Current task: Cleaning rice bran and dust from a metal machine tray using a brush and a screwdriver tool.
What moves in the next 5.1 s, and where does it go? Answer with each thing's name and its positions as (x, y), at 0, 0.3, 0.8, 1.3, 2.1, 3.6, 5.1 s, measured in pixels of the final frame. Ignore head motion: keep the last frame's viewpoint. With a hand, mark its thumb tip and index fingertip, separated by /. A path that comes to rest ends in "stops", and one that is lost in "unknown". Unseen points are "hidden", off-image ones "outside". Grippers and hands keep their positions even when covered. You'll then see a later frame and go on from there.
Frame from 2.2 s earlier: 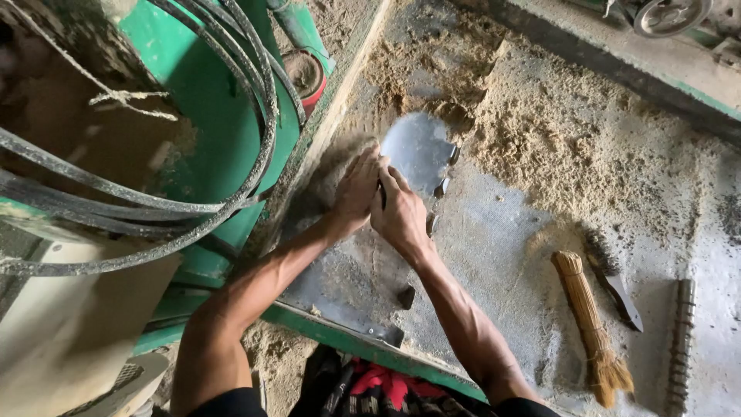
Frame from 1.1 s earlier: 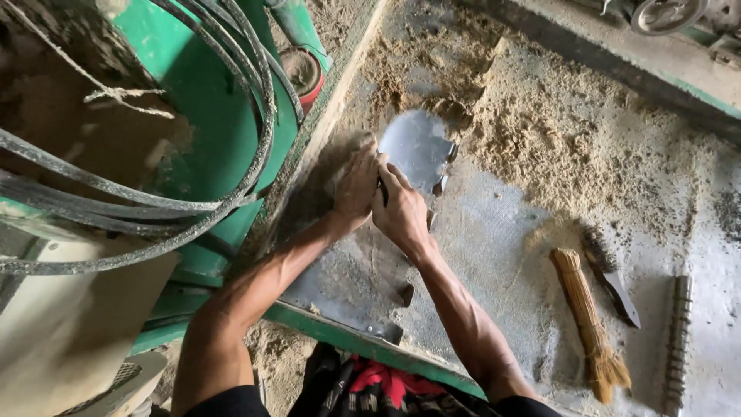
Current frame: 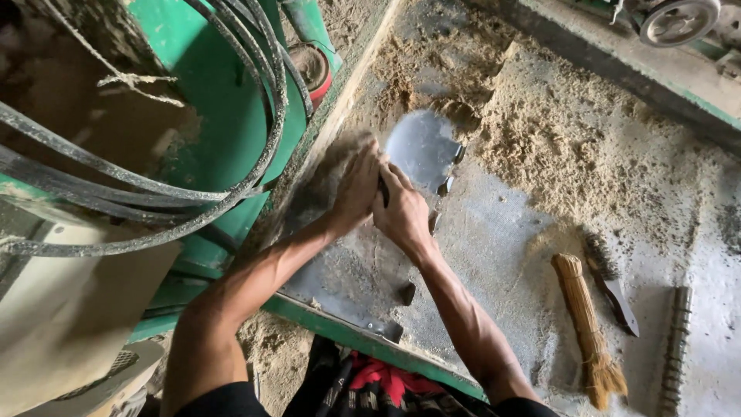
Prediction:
screwdriver with black and yellow handle: (381, 183) (377, 147) (378, 195) (378, 152) (401, 176) (425, 171) (401, 193)
left hand: (374, 179)/(383, 151) (377, 175)/(381, 145) (370, 187)/(377, 160) (367, 145)/(371, 122) (405, 170)/(412, 141) (422, 107)/(413, 74) (404, 181)/(416, 175)
right hand: (383, 192)/(387, 166) (378, 160)/(379, 129) (379, 203)/(382, 174) (377, 163)/(379, 132) (396, 192)/(403, 156) (420, 182)/(432, 159) (568, 336)/(595, 333)

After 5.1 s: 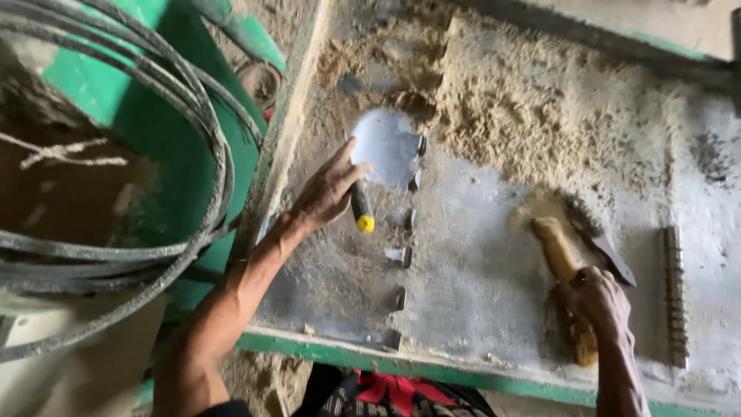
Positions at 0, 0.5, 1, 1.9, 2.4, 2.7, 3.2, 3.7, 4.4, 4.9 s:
screwdriver with black and yellow handle: (358, 191) (356, 184) (357, 187) (352, 188) (350, 198) (352, 199) (355, 200) (354, 206) stops
straw hand brush: (570, 284) (514, 124) (385, 32) (411, 25) (359, 46) (395, 34) (399, 19) (392, 71) (432, 64) (441, 57)
left hand: (358, 179)/(368, 170) (348, 181)/(367, 165) (355, 181)/(364, 165) (353, 179)/(358, 170) (343, 195)/(354, 188) (348, 194)/(357, 184) (345, 196)/(353, 195) (352, 203)/(360, 197) stops
right hand: (554, 294)/(580, 285) (485, 130)/(481, 125) (380, 41)/(378, 33) (398, 40)/(404, 23) (362, 46)/(356, 45) (383, 33)/(390, 28) (381, 25)/(381, 20) (384, 83)/(379, 84) (424, 70)/(425, 64) (431, 59)/(435, 60)

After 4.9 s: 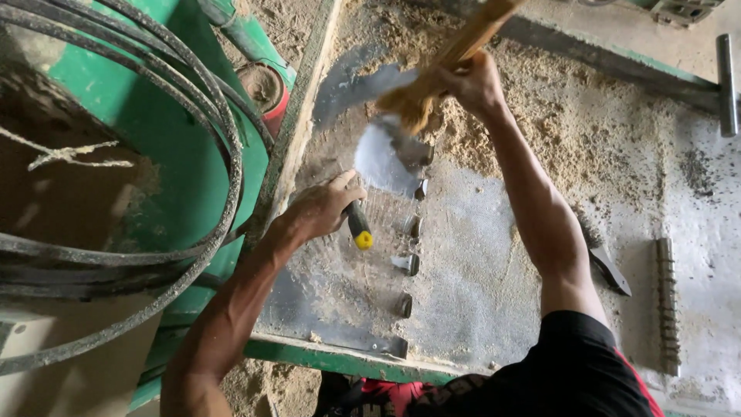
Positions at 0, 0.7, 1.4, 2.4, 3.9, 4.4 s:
screwdriver with black and yellow handle: (353, 211) (352, 206) (351, 210) (320, 154) stops
straw hand brush: (446, 64) (443, 104) (460, 127) (449, 145) (416, 178) (356, 208)
left hand: (344, 206)/(356, 199) (337, 202)/(360, 191) (341, 205)/(357, 198) (329, 150)/(330, 137) (307, 146)/(305, 142) (305, 154)/(300, 152)
right hand: (433, 65)/(437, 66) (433, 116)/(437, 109) (444, 135)/(442, 123) (396, 203)/(393, 189) (356, 258)/(356, 247) (329, 239)/(322, 220)

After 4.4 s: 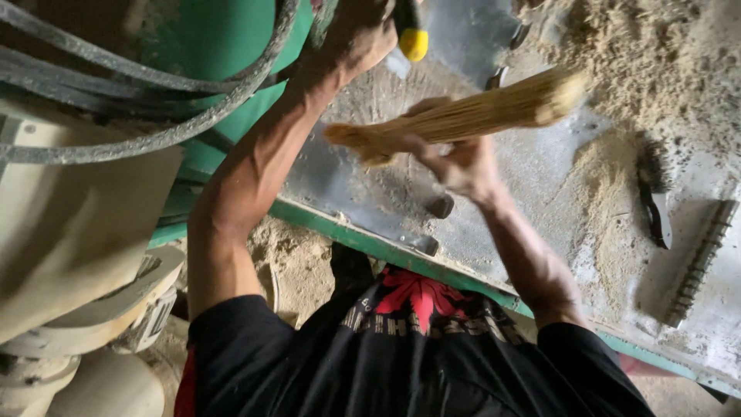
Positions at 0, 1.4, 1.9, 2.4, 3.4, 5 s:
straw hand brush: (457, 119) (442, 25) (446, 40) (449, 50) hidden (508, 102)
left hand: (392, 16)/(389, 10) (395, 5)/outside unknown
right hand: (410, 147)/(409, 120) (436, 12)/outside (356, 210)/(344, 199) (343, 218)/(341, 212) (425, 188)/(419, 191) (420, 154)/(440, 158)

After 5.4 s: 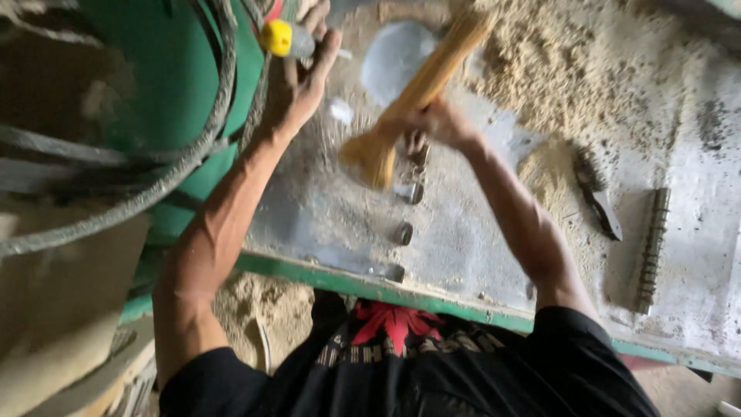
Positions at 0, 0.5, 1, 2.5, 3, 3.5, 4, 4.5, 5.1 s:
screwdriver with black and yellow handle: (303, 44) (294, 57) (294, 61) (331, 64) (347, 59) (372, 73) (417, 171) (402, 163) (399, 163)
straw hand brush: (417, 98) (417, 79) (432, 22) outside (505, 173) (484, 183) stops
left hand: (332, 46)/(321, 14) (324, 50)/(304, 7) (326, 51)/(306, 5) (361, 61)/(348, 10) (374, 60)/(368, 19) (395, 76)/(393, 54) (410, 157)/(413, 136) (393, 158)/(392, 126) (384, 157)/(387, 118)
right hand: (407, 114)/(401, 112) (425, 105)/(397, 87) (421, 23)/(413, 23) (455, 10)/(444, 12) (505, 160)/(512, 150) (507, 174)/(517, 146) (416, 189)/(434, 149) (406, 182)/(414, 147) (402, 178)/(408, 142)

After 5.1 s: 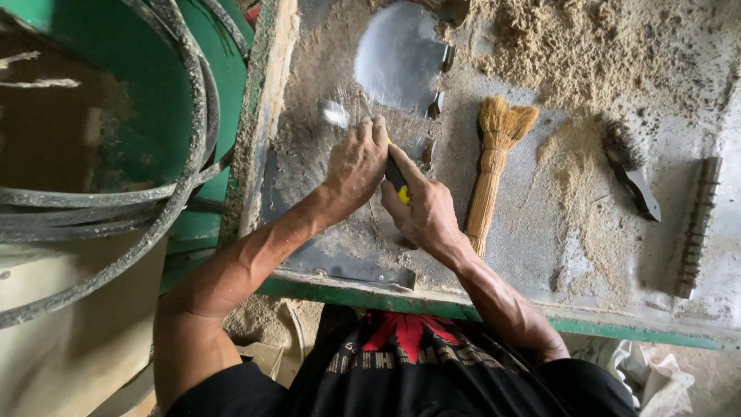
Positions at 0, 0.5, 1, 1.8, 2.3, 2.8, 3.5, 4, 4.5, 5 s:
screwdriver with black and yellow handle: (389, 164) (384, 195) (378, 196) (373, 180) (373, 158) (358, 242) (362, 241) (362, 238) (330, 209) (318, 180)
left hand: (377, 155)/(375, 114) (370, 177)/(368, 143) (363, 183)/(362, 151) (362, 169)/(360, 138) (366, 141)/(362, 111) (351, 216)/(344, 188) (349, 233)/(342, 196) (354, 214)/(341, 186) (322, 192)/(311, 165) (308, 164)/(304, 150)
right hand: (388, 185)/(394, 144) (382, 219)/(388, 175) (376, 219)/(384, 177) (369, 207)/(378, 164) (372, 178)/(379, 143) (351, 275)/(350, 217) (358, 268)/(360, 217) (359, 257)/(357, 211) (333, 236)/(327, 186) (320, 201)/(314, 155)

